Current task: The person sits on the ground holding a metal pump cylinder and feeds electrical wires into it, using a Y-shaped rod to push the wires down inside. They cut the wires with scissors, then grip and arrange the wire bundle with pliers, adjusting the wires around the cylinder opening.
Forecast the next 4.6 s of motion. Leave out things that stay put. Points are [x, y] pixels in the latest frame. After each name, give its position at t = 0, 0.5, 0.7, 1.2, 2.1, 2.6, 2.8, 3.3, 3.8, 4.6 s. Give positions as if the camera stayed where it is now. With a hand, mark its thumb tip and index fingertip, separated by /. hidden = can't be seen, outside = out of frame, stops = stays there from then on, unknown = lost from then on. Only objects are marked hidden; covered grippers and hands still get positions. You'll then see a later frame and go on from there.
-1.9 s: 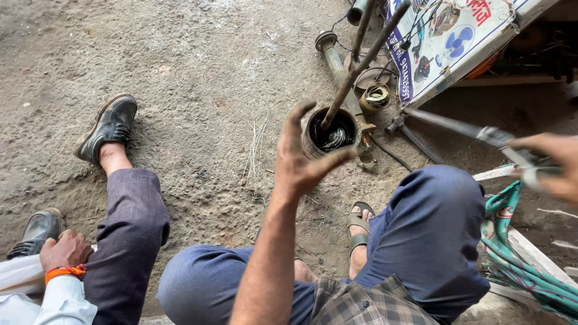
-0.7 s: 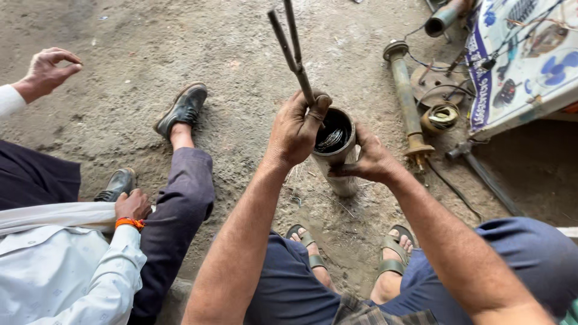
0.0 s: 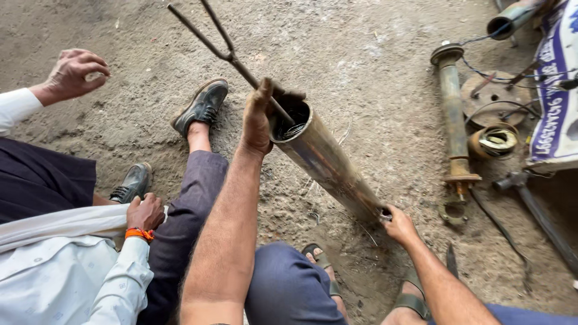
metal pump cylinder: [330, 164] [307, 150] [302, 150] [327, 173] [358, 190] [358, 189] [359, 190] [360, 192] [354, 187] [360, 193]
Y-shaped metal rod: [237, 65] [212, 72] [206, 90] [231, 124] [271, 147] [285, 144] [288, 150] [440, 238] [445, 244] [441, 242]
left hand: [262, 79]/[282, 87] [228, 73]/[244, 86] [227, 86]/[236, 96] [247, 118]/[263, 125] [300, 139]/[301, 146] [307, 145]/[306, 147] [307, 146]/[305, 146] [308, 149]/[310, 150] [308, 154]/[310, 154] [307, 154]/[311, 156]
right hand: [372, 214]/[371, 195] [367, 216]/[369, 201] [368, 201]/[372, 193] [407, 202]/[412, 206] [442, 216]/[444, 223] [430, 231]/[431, 230] [445, 248]/[448, 240] [448, 253]/[453, 242] [458, 262]/[459, 243] [450, 257]/[455, 239]

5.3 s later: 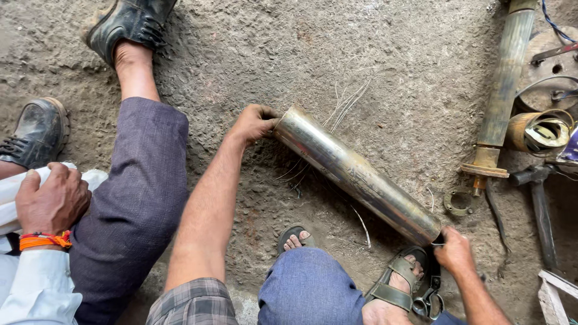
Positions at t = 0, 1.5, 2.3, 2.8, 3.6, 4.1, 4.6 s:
metal pump cylinder: [358, 176] [361, 102] outside [505, 302] hidden [513, 256] outside
right hand: [433, 239]/[437, 213] [468, 220]/[457, 191] unknown

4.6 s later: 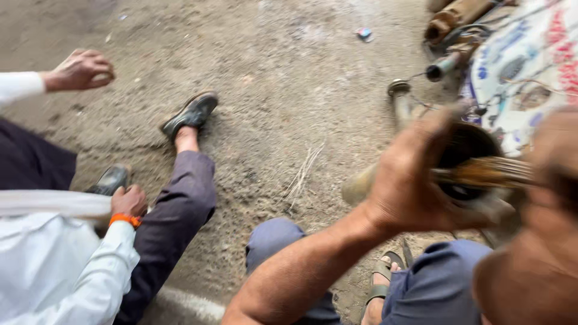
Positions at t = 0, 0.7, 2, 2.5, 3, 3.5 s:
metal pump cylinder: [433, 172] [376, 176] hidden [365, 183] stops
Y-shaped metal rod: hidden [501, 109] hidden [388, 96] [351, 96] [332, 90]
bundle of winding wires: [492, 172] [435, 131] [464, 130] [392, 132] [363, 129] [352, 125]
left hand: [482, 206]/[439, 120] [415, 184]/[402, 143] [431, 145]/[427, 145] [390, 144]/[393, 140] [347, 130]/[354, 136] [341, 130]/[347, 132]
right hand: [549, 99]/[510, 125] [466, 112]/[456, 84] [497, 144]/[457, 118] [501, 136]/[476, 112] [483, 251]/[475, 258] outside

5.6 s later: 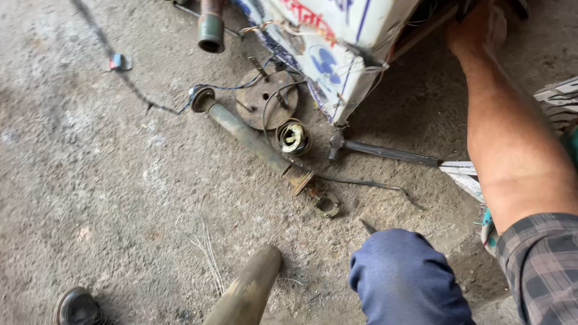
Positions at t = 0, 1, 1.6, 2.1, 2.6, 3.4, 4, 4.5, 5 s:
dark-handled pliers: hidden [391, 323] outside outside outside outside outside outside outside
left hand: outside/[153, 304] outside outside outside outside outside outside outside outside
right hand: [453, 22]/[475, 3] outside outside outside outside outside outside outside outside

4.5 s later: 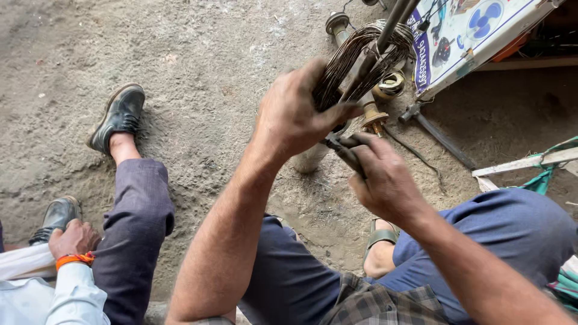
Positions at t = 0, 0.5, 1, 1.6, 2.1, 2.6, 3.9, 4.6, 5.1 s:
bundle of winding wires: [357, 56] [351, 55] [343, 61] [340, 58] [342, 53] [332, 58] [310, 73] [319, 66] [336, 74]
dark-handled pliers: [343, 152] [343, 136] [341, 155] [337, 154] [350, 130] [345, 134] [339, 142] [329, 146] [316, 162]
left hand: [349, 96]/[328, 79] [320, 99]/[317, 47] [324, 77]/[298, 21] [319, 116]/[302, 90] [315, 96]/[308, 98] [305, 101]/[304, 100] [283, 100]/[287, 103] [286, 93]/[291, 102] [295, 82]/[302, 96]
right hand: [353, 173]/[351, 150] [365, 150]/[372, 140] [338, 176]/[334, 172] [360, 179]/[352, 156] [385, 151]/[371, 124] [375, 158]/[368, 129] [370, 166]/[363, 136] [355, 163]/[362, 158] [325, 179]/[319, 173]

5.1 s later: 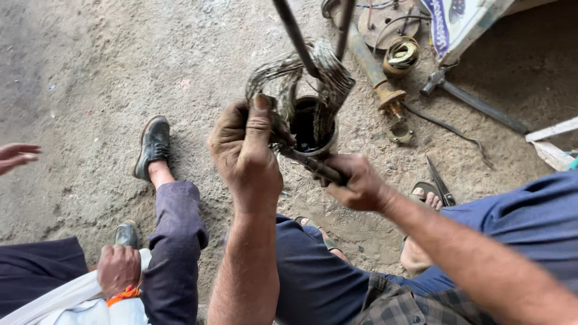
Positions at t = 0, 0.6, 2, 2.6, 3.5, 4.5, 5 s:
Y-shaped metal rod: [321, 74] [321, 74] [331, 60] [335, 64] [336, 77] [325, 85] [329, 70]
bundle of winding wires: [296, 79] [295, 83] [269, 73] [268, 50] [274, 80] [277, 84] [266, 59]
dark-handled pliers: [314, 165] [375, 130] [359, 211] stops
left hand: [252, 100]/[268, 110] [253, 111]/[268, 109] [271, 123]/[257, 98] [204, 84]/[197, 72] [267, 182]/[195, 107] [285, 107]/[288, 100] [236, 81]/[248, 102]
right hand: [327, 181]/[320, 175] [372, 153]/[376, 144] [291, 115]/[292, 95] [301, 118]/[300, 97] [325, 119]/[314, 108] [321, 119]/[312, 108] [321, 108]/[311, 109]

